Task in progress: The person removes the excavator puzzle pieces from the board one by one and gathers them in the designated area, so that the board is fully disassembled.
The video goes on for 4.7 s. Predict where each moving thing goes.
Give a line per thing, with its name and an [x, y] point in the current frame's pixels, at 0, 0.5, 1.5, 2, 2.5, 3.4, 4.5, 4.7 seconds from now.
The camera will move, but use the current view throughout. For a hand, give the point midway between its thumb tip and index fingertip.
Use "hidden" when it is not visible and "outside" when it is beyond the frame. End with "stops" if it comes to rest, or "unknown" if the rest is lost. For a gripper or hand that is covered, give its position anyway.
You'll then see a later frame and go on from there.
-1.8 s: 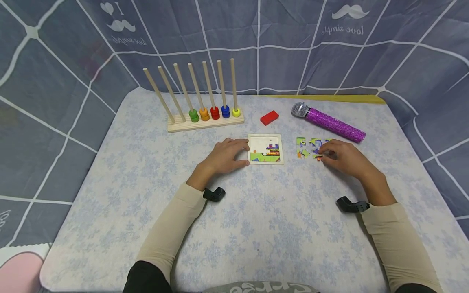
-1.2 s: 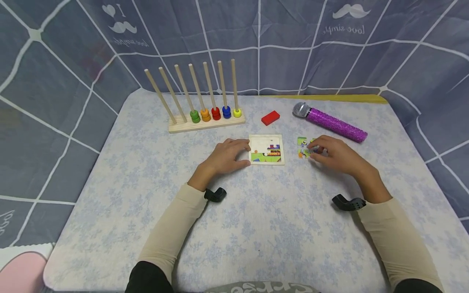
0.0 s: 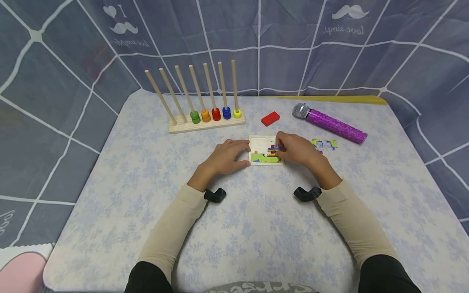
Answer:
purple and red puzzle piece: [273, 149] [273, 149] [289, 138] [333, 154] [332, 154] hidden [334, 154] [334, 154]
right hand: [275, 151] [274, 151] [291, 141] [337, 155] [335, 156] [319, 148] [255, 157] [255, 157]

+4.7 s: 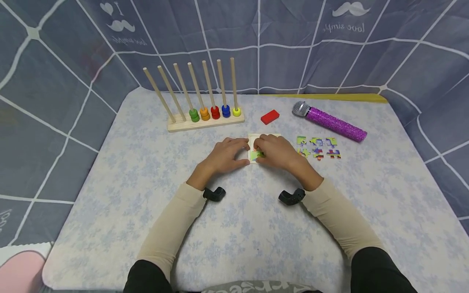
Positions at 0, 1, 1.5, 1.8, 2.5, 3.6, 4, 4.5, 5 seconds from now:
green puzzle piece with blue patch: [256, 155] [257, 154] [271, 151] [303, 156] [304, 165] stops
right hand: [254, 156] [257, 149] [276, 149] [306, 156] [307, 165] [295, 160] [265, 159] stops

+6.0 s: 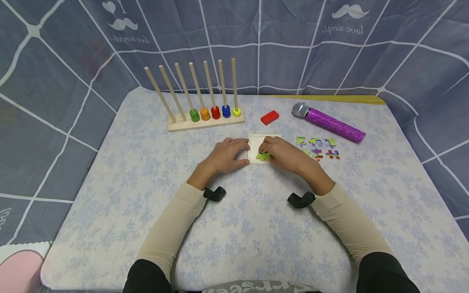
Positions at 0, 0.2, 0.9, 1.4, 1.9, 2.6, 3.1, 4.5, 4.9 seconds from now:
lime green puzzle piece with tabs: [263, 156] [264, 156] [305, 154] [318, 165] stops
right hand: [262, 155] [263, 155] [307, 154] [322, 167] [323, 168] [313, 156] [271, 155] stops

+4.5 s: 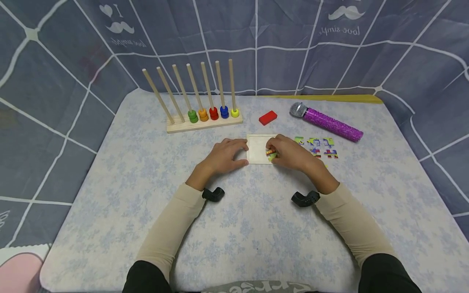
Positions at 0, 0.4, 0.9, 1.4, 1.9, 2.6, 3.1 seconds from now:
green puzzle piece with red stripe: [271, 154] [270, 154] [296, 150] [334, 161] [333, 164] stops
right hand: [268, 156] [268, 154] [294, 153] [333, 164] [332, 168] stops

